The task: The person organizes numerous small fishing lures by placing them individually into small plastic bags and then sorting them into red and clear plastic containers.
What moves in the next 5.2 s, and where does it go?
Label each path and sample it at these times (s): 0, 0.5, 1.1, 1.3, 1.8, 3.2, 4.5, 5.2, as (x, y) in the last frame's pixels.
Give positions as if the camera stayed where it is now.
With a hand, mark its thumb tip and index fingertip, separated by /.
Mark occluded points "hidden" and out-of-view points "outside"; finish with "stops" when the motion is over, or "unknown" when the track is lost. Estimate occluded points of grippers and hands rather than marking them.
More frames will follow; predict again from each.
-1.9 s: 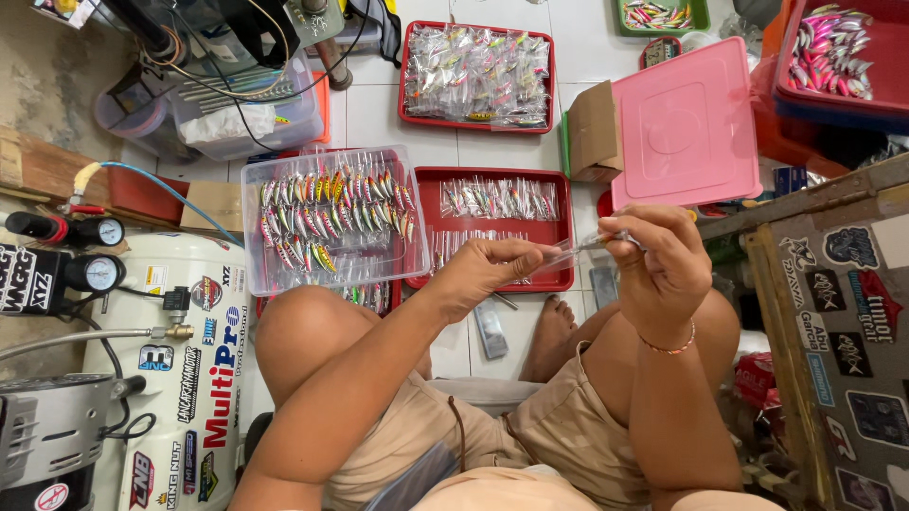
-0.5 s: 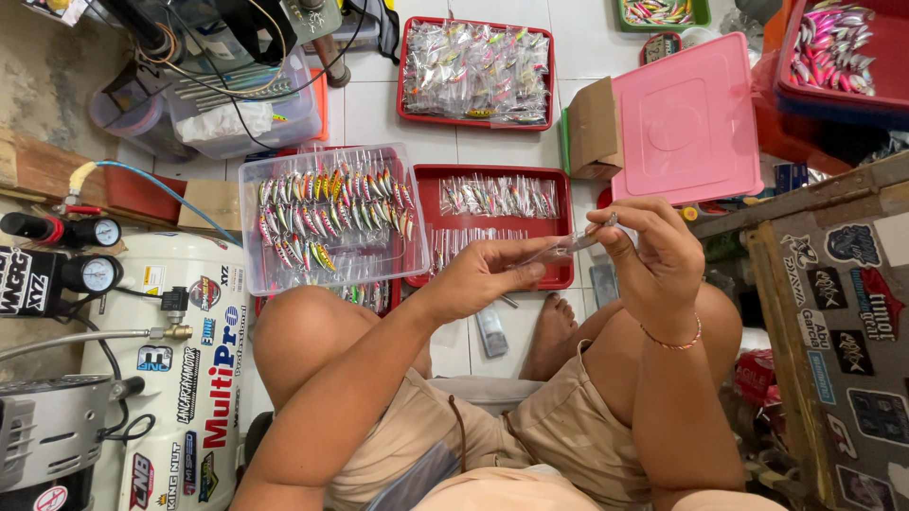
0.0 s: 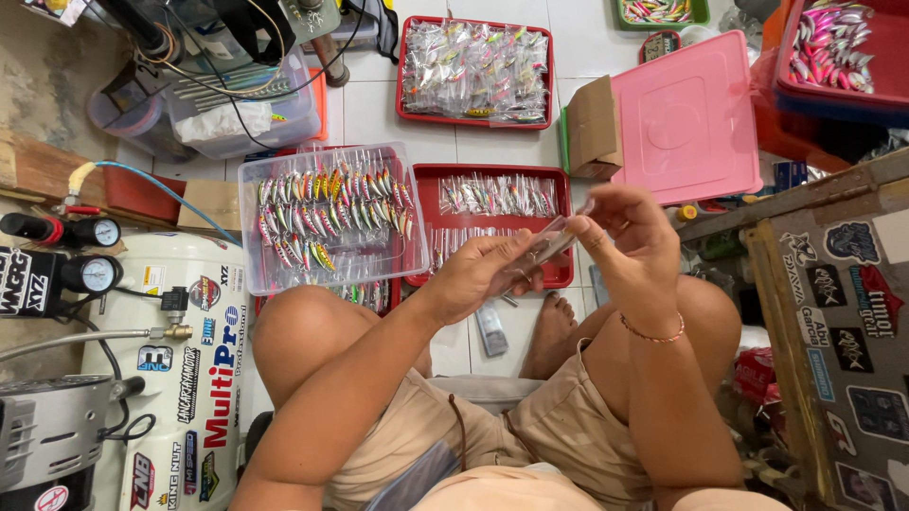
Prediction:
clear plastic tray of lures: (334, 214) (334, 214) (334, 214) (334, 214) (324, 216) (549, 115) (532, 122) (524, 154)
red tray with two rows of bagged lures: (490, 224) (490, 224) (490, 224) (490, 224) (490, 224) (488, 221) (350, 203) (345, 203)
small clear plastic bag: (531, 255) (526, 255) (515, 290) (495, 270) (186, 260) (419, 288) (270, 294) (279, 303)
red and yellow fishing lure: (531, 260) (529, 258) (501, 302) (486, 274) (187, 269) (425, 295) (280, 302) (290, 308)
orange and yellow striped fishing lure: (322, 255) (322, 255) (322, 255) (322, 255) (322, 255) (491, 140) (474, 156) (476, 185)
left hand: (525, 236)/(556, 237) (520, 232)/(552, 238) (532, 251)/(541, 299) (518, 295)/(525, 287) (154, 250)/(163, 232) (439, 286)/(431, 284) (293, 277)/(287, 281) (273, 281)/(274, 297)
right hand: (576, 220)/(596, 193) (556, 231)/(560, 219) (541, 273)/(540, 287) (536, 261)/(519, 268) (404, 227)/(435, 218) (623, 185)/(620, 187) (607, 187)/(600, 184) (588, 209)/(581, 208)

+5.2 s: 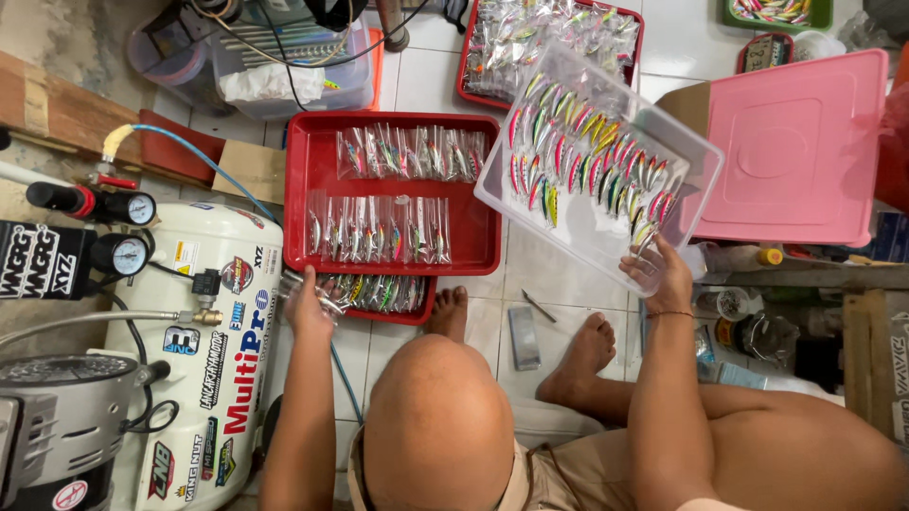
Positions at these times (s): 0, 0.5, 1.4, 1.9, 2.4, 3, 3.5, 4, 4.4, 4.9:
clear plastic tray of lures: (599, 166) (611, 203) (565, 237) (569, 245) (581, 259) stops
small clear plastic bag: (313, 294) (308, 304) (373, 308) (643, 287) (558, 275) (469, 235) stops
red and yellow fishing lure: (324, 301) (314, 310) (346, 308) (600, 267) (548, 282) (468, 244) stops
stack of empty plastic bags: outside outside outside outside outside outside outside outside (594, 384) (585, 301)
orange and yellow striped fishing lure: (550, 203) (575, 226) (545, 262) (554, 285) stops
left hand: (308, 267)/(306, 283) (277, 302)/(303, 294) (312, 297)/(322, 286) (601, 252)/(607, 232) (575, 254)/(568, 233) (365, 212)/(375, 189) (318, 215)/(313, 196) (394, 208)/(391, 192) (608, 365)/(613, 386) (550, 285)/(582, 307)
right hand: (660, 237)/(650, 234) (659, 267)/(657, 258) (628, 258)/(636, 259) (645, 275)/(652, 273) (577, 225)/(572, 220) (472, 212)/(473, 209) (463, 314)/(454, 309) outside (635, 348)/(639, 345) (547, 352)/(626, 265)

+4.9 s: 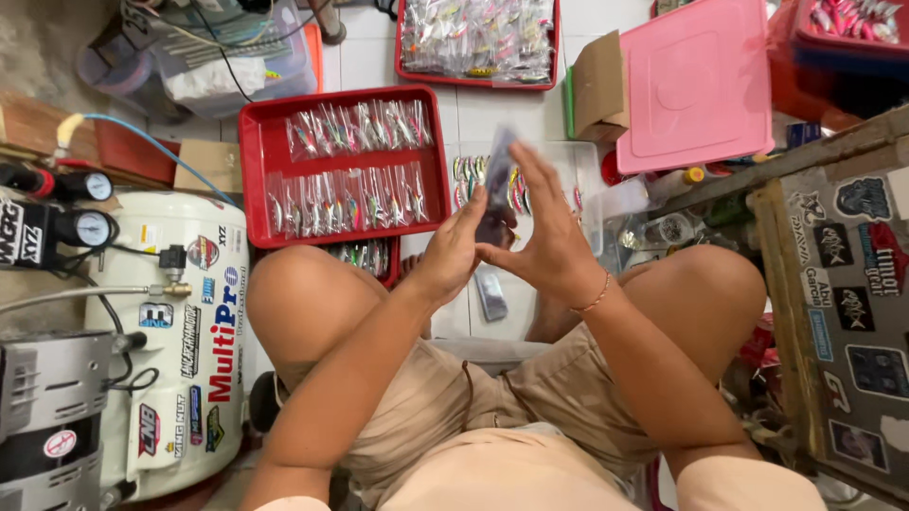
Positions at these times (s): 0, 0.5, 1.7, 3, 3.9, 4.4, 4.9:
stack of empty plastic bags: (496, 192) (501, 218) (398, 448) stops
small clear plastic bag: hidden (562, 160) (532, 187) (503, 173) (468, 287) (470, 180) (472, 97)
orange and yellow striped fishing lure: (507, 230) (507, 230) (507, 230) (507, 230) (501, 234) (529, 205) (582, 49)
left hand: (468, 189)/(503, 208) (487, 233)/(514, 235) (527, 184)/(555, 189) (486, 188)/(499, 179) (432, 308)/(480, 329) (441, 343)/(483, 361) (454, 128)/(465, 109)
right hand: (471, 244)/(514, 144) (587, 164)/(586, 157) (541, 182)/(538, 170) (492, 185)/(495, 185) (501, 236)/(512, 237) (527, 206)/(529, 210) (604, 46)/(609, 35)

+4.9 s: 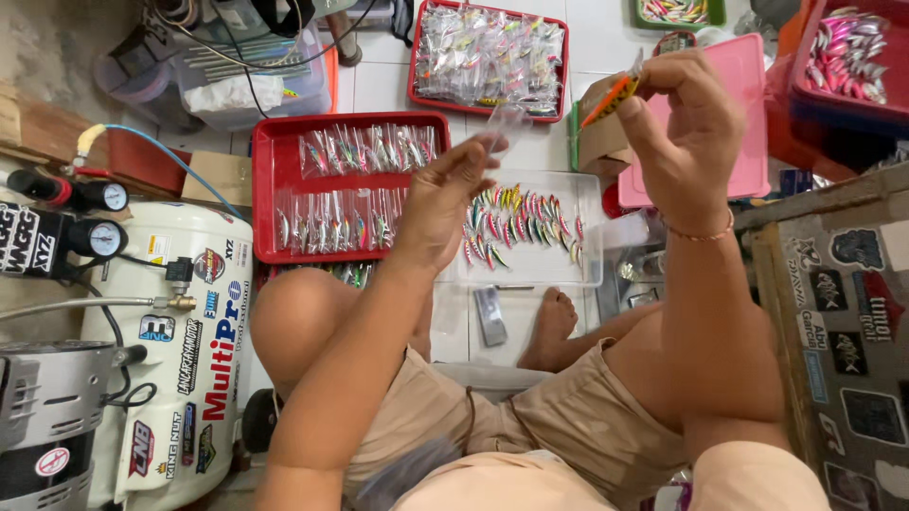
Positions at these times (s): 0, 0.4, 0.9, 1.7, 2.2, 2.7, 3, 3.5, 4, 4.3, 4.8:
small clear plastic bag: (497, 131) (530, 214) (551, 231) (558, 236) (551, 223) (547, 224) (550, 227) (554, 229) (549, 235) (542, 243) (537, 258)
orange and yellow striped fishing lure: (611, 98) (603, 186) (600, 202) (596, 214) (573, 209) (571, 200) (568, 213) (568, 224) (552, 239) (541, 250) (527, 269)
left hand: (479, 159)/(489, 141) (517, 214)/(531, 201) (530, 235)/(547, 221) (531, 243)/(566, 230) (522, 227)/(554, 219) (519, 217)/(556, 214) (523, 221)/(558, 220) (527, 227)/(560, 225) (527, 230)/(558, 218) (530, 229)/(563, 231) (528, 230)/(558, 240)
right hand: (628, 95)/(632, 85) (613, 186)/(620, 168) (611, 201)/(618, 182) (604, 209)/(609, 197) (582, 211)/(585, 177) (584, 203)/(595, 149) (585, 208)/(588, 182) (581, 212)/(585, 188) (574, 223)/(580, 220) (563, 234)/(567, 222) (556, 242)/(555, 249)

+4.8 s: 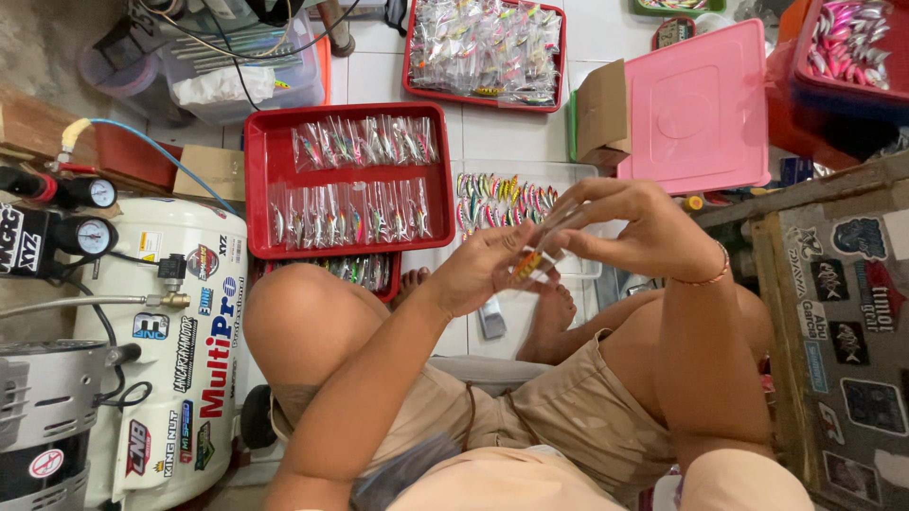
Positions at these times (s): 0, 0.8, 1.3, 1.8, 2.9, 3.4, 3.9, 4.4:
stack of empty plastic bags: (405, 468) (405, 468) (405, 468) (444, 448) (502, 282) (481, 279) (471, 282) (420, 477)
small clear plastic bag: (537, 253) (384, 166) (434, 203) stops
orange and yellow striped fishing lure: (527, 264) (389, 185) (435, 214) stops
small clear plastic bag: hidden hidden hidden hidden hidden hidden (515, 233) (542, 220)
left hand: (528, 225)/(558, 234) (385, 199)/(377, 188) (412, 208)/(404, 208) (431, 483)/(456, 437) (480, 241)/(516, 260) (458, 237)/(491, 247) (449, 244)/(483, 256) (428, 456)/(437, 416)

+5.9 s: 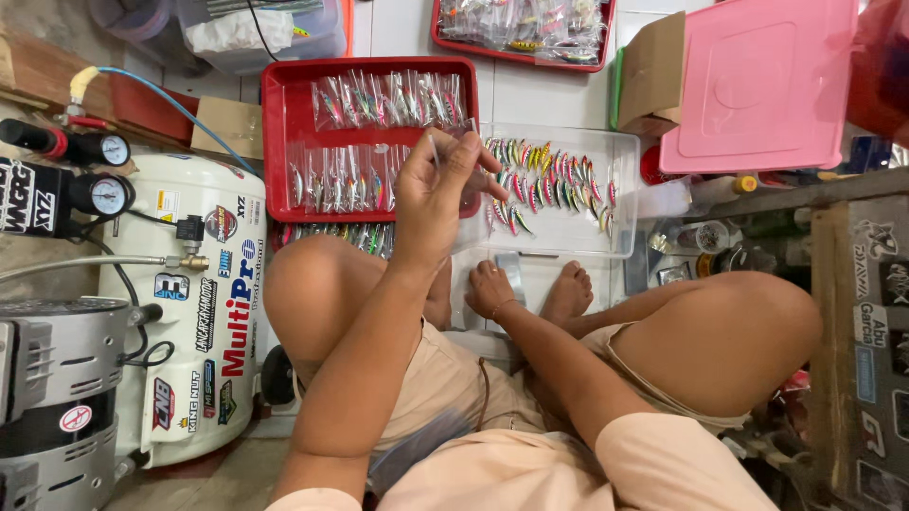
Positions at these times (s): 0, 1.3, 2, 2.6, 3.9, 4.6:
small clear plastic bag: (462, 149) (497, 167) (542, 207) (548, 211) (568, 207) (565, 198)
left hand: (471, 143)/(470, 167) (473, 152)/(516, 169) (535, 192)/(566, 204) (541, 195)/(573, 206) (558, 205)/(542, 253) (551, 201)/(563, 193)
right hand: (466, 301)/(474, 276) (512, 160)/(511, 153) (550, 192)/(550, 188) (553, 196)/(555, 196) (576, 210)/(565, 216) (582, 194)/(567, 201)

